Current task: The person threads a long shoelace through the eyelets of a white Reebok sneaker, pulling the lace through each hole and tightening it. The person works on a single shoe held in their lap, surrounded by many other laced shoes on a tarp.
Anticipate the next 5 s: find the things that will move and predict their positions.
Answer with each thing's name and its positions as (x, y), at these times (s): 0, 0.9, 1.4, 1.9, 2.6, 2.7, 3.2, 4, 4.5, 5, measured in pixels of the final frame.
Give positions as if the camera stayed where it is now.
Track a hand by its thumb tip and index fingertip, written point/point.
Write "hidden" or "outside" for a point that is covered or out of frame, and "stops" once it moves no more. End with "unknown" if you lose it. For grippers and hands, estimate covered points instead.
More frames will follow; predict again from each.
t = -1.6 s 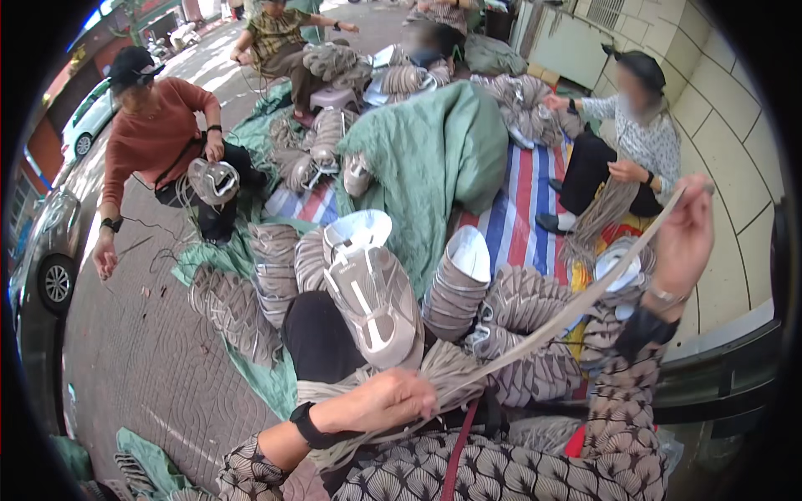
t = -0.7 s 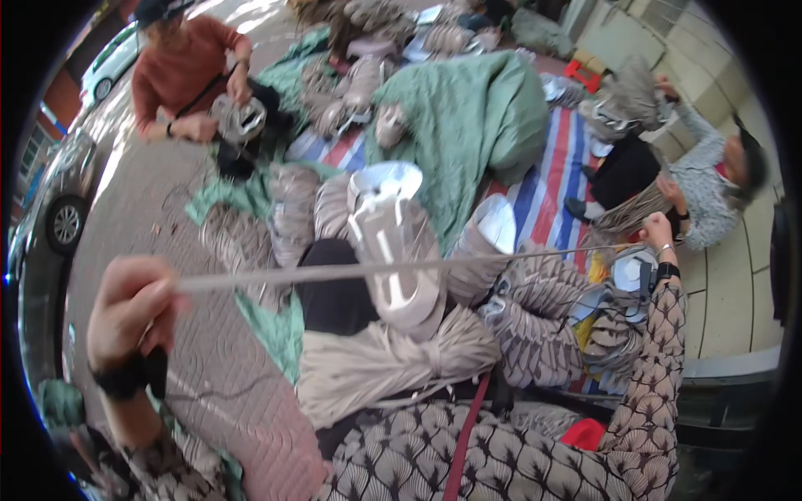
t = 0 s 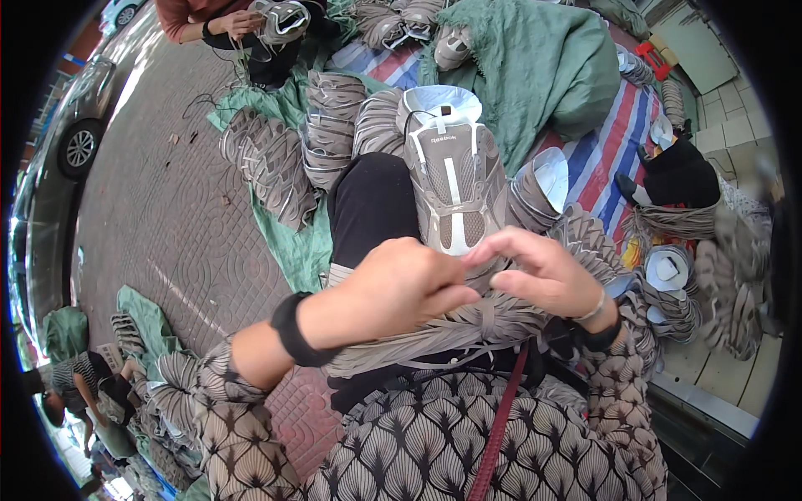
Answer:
long flat grey shoelace: (469, 259) (464, 207) (468, 213) (463, 209) (465, 208) (465, 208) (456, 205) (466, 205) stops
grey and white Reebok sneaker upper: (454, 185) (461, 196) stops
left hand: (466, 290)/(453, 282) (449, 212)/(446, 201) (454, 218)/(449, 208) (453, 214)/(447, 203) (422, 203)/(413, 195) (409, 188)/(403, 191) (305, 155)/(307, 142) (107, 291)/(109, 285) (141, 237)/(142, 234) (430, 212)/(423, 215)
right hand: (493, 272)/(486, 265) (483, 201)/(482, 198) (487, 210)/(486, 207) (479, 208)/(480, 207) (527, 215)/(525, 204) (550, 228)/(549, 212) (552, 233)/(553, 231) (683, 283)/(683, 276) (700, 271)/(697, 272) (516, 221)/(501, 208)

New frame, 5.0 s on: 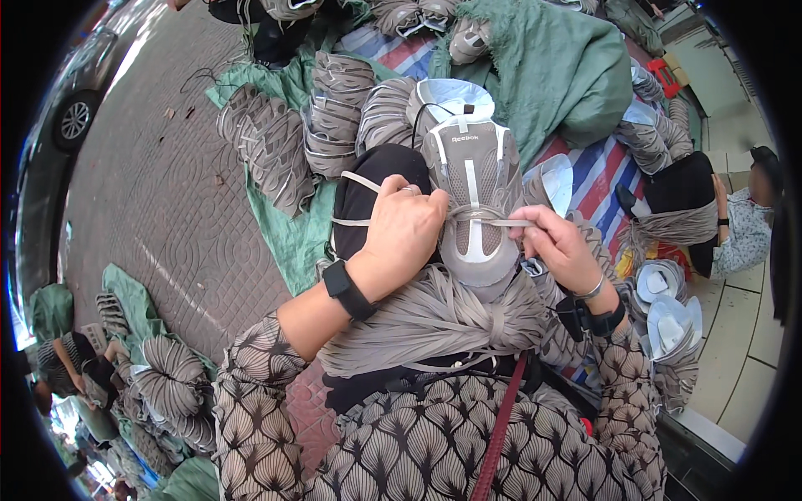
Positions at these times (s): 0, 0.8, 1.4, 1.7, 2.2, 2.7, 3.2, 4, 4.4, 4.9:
left hand: (439, 211)/(431, 215) (447, 211)/(441, 216) (447, 215)/(441, 219) (448, 215)/(442, 219) (445, 218)/(454, 191) (448, 217)/(443, 213) (457, 196)/(447, 199) (432, 85)/(432, 87) (416, 87)/(413, 89) (423, 91)/(432, 73)
right hand: (528, 229)/(513, 213) (510, 214)/(513, 215) (503, 205)/(511, 214) (503, 207)/(510, 214) (505, 210)/(502, 175) (508, 225)/(509, 202) (497, 197)/(501, 192) (440, 76)/(432, 87) (418, 88)/(404, 98) (433, 87)/(426, 95)

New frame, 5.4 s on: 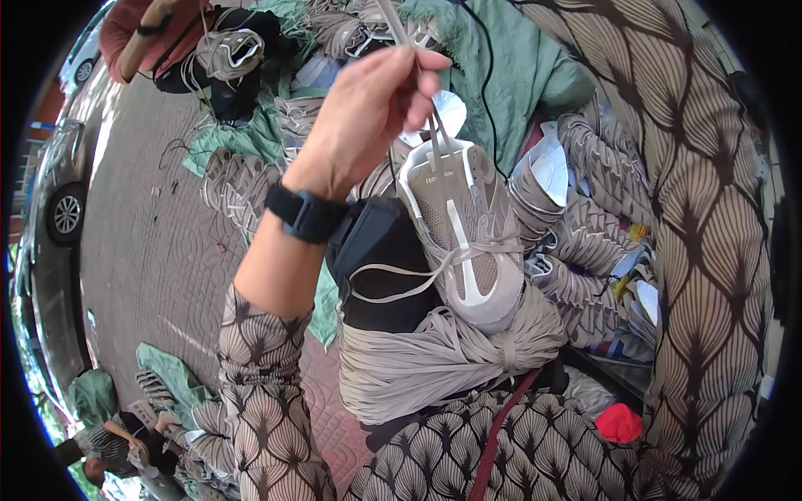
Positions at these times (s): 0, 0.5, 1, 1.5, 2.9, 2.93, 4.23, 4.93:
long flat grey shoelace: (456, 253) (464, 250) (467, 250) (464, 250) (468, 245) (466, 245) (471, 234) (463, 247)
left hand: (407, 48)/(443, 62) outside/(349, 4) (450, 249)/(436, 242) (436, 246)/(427, 240) (420, 219)/(412, 188) (418, 212)/(411, 184) (460, 240)/(452, 238) (422, 185)/(421, 166)
right hand: outside (389, 69)/(392, 91) (422, 124)/(424, 141) (420, 121)/(421, 141) outside outside outside/(370, 25) outside/(299, 8)

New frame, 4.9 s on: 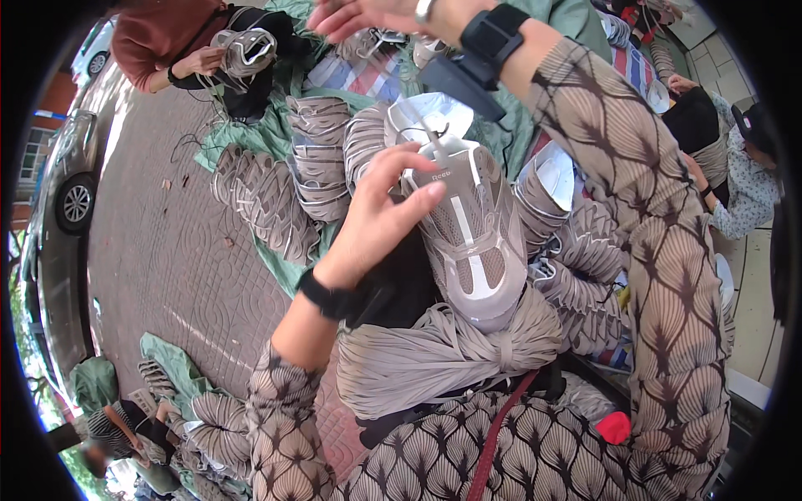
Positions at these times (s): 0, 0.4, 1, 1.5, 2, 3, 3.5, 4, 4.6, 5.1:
long flat grey shoelace: (466, 245) (457, 243) (464, 243) (471, 229) (468, 233) (468, 237) (471, 235) (468, 239) (453, 238) (462, 236)
left hand: (426, 182)/(427, 163) (339, 126)/(357, 96) (154, 223)/(173, 205) (155, 335)/(159, 329) (406, 232)/(412, 207) (431, 250)/(422, 255) (444, 247)/(435, 249) (437, 249)/(427, 242) (401, 91)/(401, 96) outside
right hand: outside/(314, 9) (425, 140)/(428, 161) (736, 155)/(738, 175) (732, 247)/(727, 238) (526, 222)/(517, 229) (496, 223)/(508, 228) (502, 226)/(511, 221) (497, 233)/(501, 222) (398, 86)/(399, 101) (406, 14)/(392, 32)

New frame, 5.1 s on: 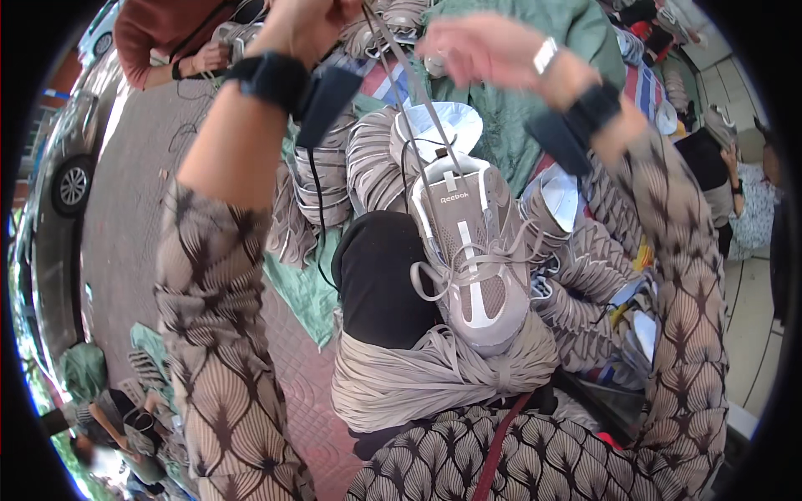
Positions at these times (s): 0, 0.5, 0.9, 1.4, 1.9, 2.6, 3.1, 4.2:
long flat grey shoelace: (469, 259) (469, 260) (480, 264) (482, 259) (491, 258) (475, 261) (484, 266) (475, 265)
left hand: outside (440, 181)/(438, 171) (448, 268)/(449, 262) (454, 257)/(453, 249) (468, 270)/(466, 261) (418, 263)/(421, 260) (460, 271)/(467, 259) (449, 197)/(440, 161)
right hand: (433, 18)/(415, 36) (436, 3)/(430, 22) (468, 53)/(461, 76) (484, 39)/(473, 61) (454, 144)/(449, 168) (472, 112)/(465, 126) outside outside/(401, 7)

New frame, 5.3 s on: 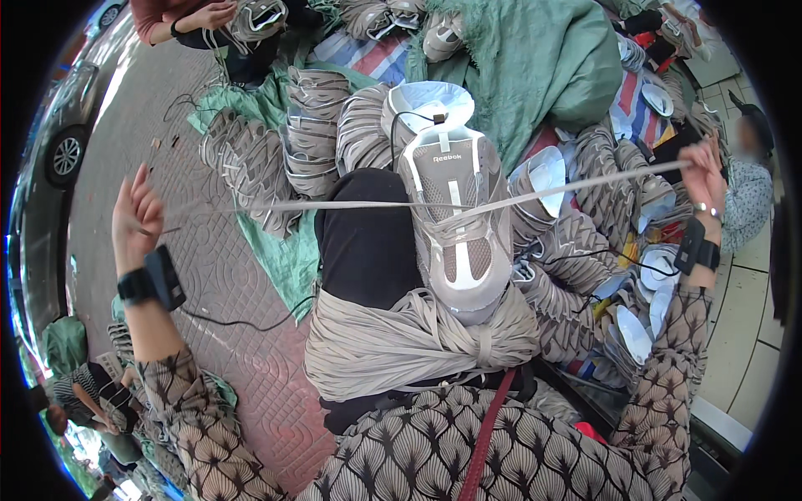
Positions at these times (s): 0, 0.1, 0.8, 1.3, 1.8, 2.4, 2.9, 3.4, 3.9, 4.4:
left hand: (124, 185)/(143, 170) (109, 252)/(123, 238) (365, 188)/(376, 179) (409, 229)/(396, 234) (409, 229)/(399, 235) (421, 214)/(425, 196) (423, 224)/(417, 215) (419, 46)/(416, 48) outside (431, 199)/(424, 186)
right hand: (705, 143)/(709, 161) (707, 174)/(710, 187) (546, 180)/(535, 188) (500, 207)/(500, 216) (492, 200)/(497, 200) (494, 196)/(485, 175) (489, 203)/(494, 202) (416, 42)/(407, 56) (450, 14)/(439, 39) outside/(481, 8)

